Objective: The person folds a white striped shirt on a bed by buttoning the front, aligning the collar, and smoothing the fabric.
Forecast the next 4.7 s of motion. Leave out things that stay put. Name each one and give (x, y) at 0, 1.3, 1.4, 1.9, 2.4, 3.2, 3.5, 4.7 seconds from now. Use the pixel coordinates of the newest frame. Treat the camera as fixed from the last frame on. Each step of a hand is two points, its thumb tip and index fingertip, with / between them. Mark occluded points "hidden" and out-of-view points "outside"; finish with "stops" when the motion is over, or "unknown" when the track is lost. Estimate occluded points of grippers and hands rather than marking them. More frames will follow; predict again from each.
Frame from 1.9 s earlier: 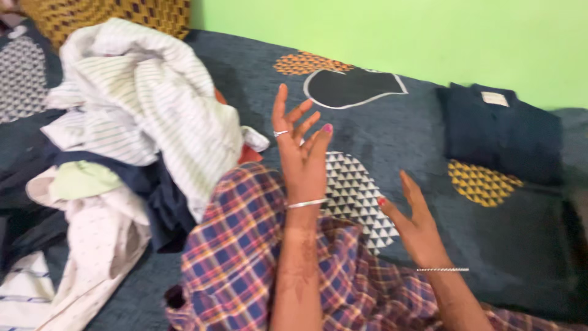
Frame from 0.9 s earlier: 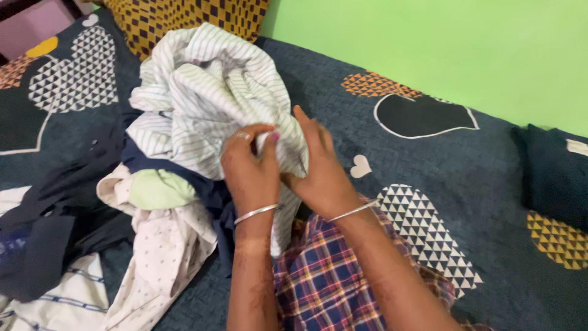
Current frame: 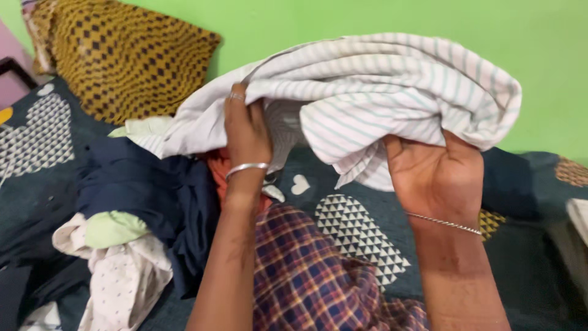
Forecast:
white striped shirt: (354, 92) (412, 253) (414, 247) (419, 237) (413, 237) (429, 246) (421, 246) (444, 231)
left hand: (255, 101)/(249, 85) (446, 273)/(430, 254) (443, 308)/(437, 271) (410, 208)/(405, 189) (414, 252)/(424, 237) (429, 236)/(418, 206) (405, 242)/(390, 228) (409, 226)/(398, 224)
right hand: (455, 107)/(428, 76) (500, 263)/(503, 256) (509, 261)/(499, 250) (494, 257)/(522, 238) (495, 267)/(487, 260) (535, 250)/(526, 225) (493, 251)/(538, 220) (570, 255)/(561, 243)

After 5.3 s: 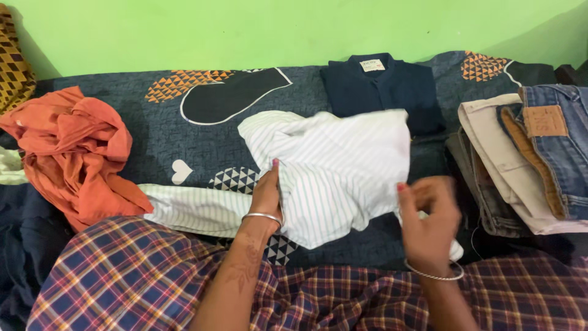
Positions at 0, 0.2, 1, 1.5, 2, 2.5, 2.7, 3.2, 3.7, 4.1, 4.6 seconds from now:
white striped shirt: (326, 175) (329, 165) (354, 197) (318, 190) (323, 189) (330, 193) (363, 199) (518, 118) (541, 240) (567, 208) (393, 244)
left hand: (274, 162)/(290, 167) (288, 161)/(312, 160) (281, 126)/(265, 87) (350, 176)/(347, 162) (349, 187)/(329, 173) (344, 249)/(337, 238) (313, 224)/(324, 186) outside unknown
right hand: (403, 191)/(416, 188) (336, 221)/(352, 192) (453, 191)/(446, 181) (421, 193)/(425, 163) (385, 198)/(386, 186) (464, 176)/(467, 177) (509, 174)/(521, 168) outside outside unknown

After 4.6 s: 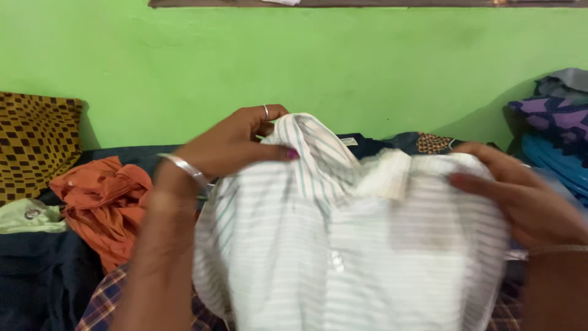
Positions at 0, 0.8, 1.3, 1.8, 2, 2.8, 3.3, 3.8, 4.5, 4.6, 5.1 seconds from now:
white striped shirt: (354, 239) (328, 238) (333, 249) (332, 251) (330, 252) stops
left hand: (296, 158)/(293, 138) (318, 233)/(307, 205) (323, 252)/(310, 218) (320, 234)/(309, 219) (312, 209)/(312, 207) (317, 212)/(313, 210) (319, 213)/(313, 211) (317, 214)/(314, 215) stops
right hand: (452, 178)/(450, 164) (321, 225)/(332, 203) (326, 231)/(334, 212) (320, 215)/(324, 209) (321, 217)/(320, 211) (324, 216)/(321, 212) (324, 217)/(321, 213) (319, 214)/(320, 213) (320, 213)/(321, 217) (320, 212)/(321, 216) (323, 217)/(319, 213)

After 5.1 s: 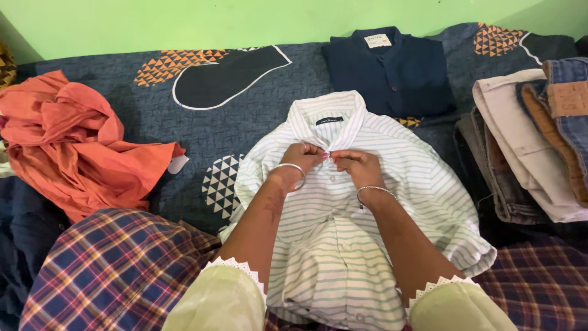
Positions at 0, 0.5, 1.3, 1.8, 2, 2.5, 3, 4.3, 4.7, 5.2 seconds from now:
left hand: (325, 157)/(324, 155) (324, 158)/(324, 157) (323, 139)/(321, 139) (325, 157)/(318, 145) (327, 171)/(322, 170) stops
right hand: (338, 161)/(332, 156) (335, 162)/(331, 157) (340, 171)/(340, 162) (327, 170)/(332, 164) (333, 166)/(335, 163) (335, 168)/(334, 165) (335, 170)/(334, 166) stops

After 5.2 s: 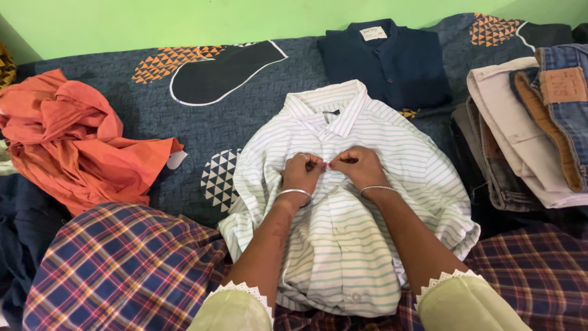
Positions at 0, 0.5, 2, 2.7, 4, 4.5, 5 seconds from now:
white striped shirt: (345, 198) (344, 197) (342, 178) (341, 185) stops
left hand: (325, 165)/(322, 163) (325, 166)/(322, 164) (318, 118)/(317, 119) (326, 152)/(321, 150) (324, 161)/(320, 160) stops
right hand: (333, 166)/(335, 164) (334, 166)/(335, 163) (329, 169)/(338, 136) (338, 140)/(335, 138) (330, 163)/(331, 161) stops

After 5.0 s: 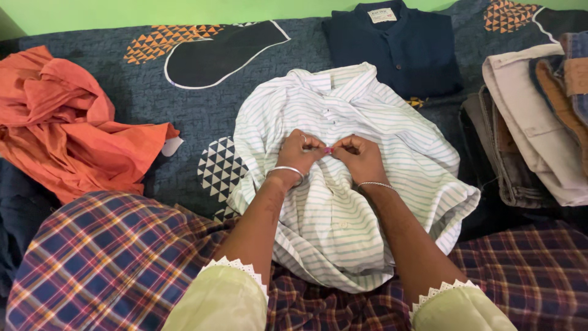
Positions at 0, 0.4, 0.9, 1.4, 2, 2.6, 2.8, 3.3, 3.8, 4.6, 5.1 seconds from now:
left hand: (328, 151)/(320, 149) (328, 154)/(321, 152) (325, 146)/(321, 142) (324, 114)/(320, 113) (333, 164)/(322, 168) (324, 162)/(321, 161) (330, 162)/(322, 161) (326, 160)/(322, 162) (328, 162)/(323, 163) stops
right hand: (334, 152)/(334, 149) (335, 153)/(334, 151) (330, 157)/(330, 147) (323, 192)/(332, 158) (338, 168)/(336, 154) (332, 169)/(336, 155) (334, 170)/(338, 159) (334, 167)/(337, 157) (339, 169)/(337, 160) (337, 169)/(340, 158) (335, 174)/(337, 162)

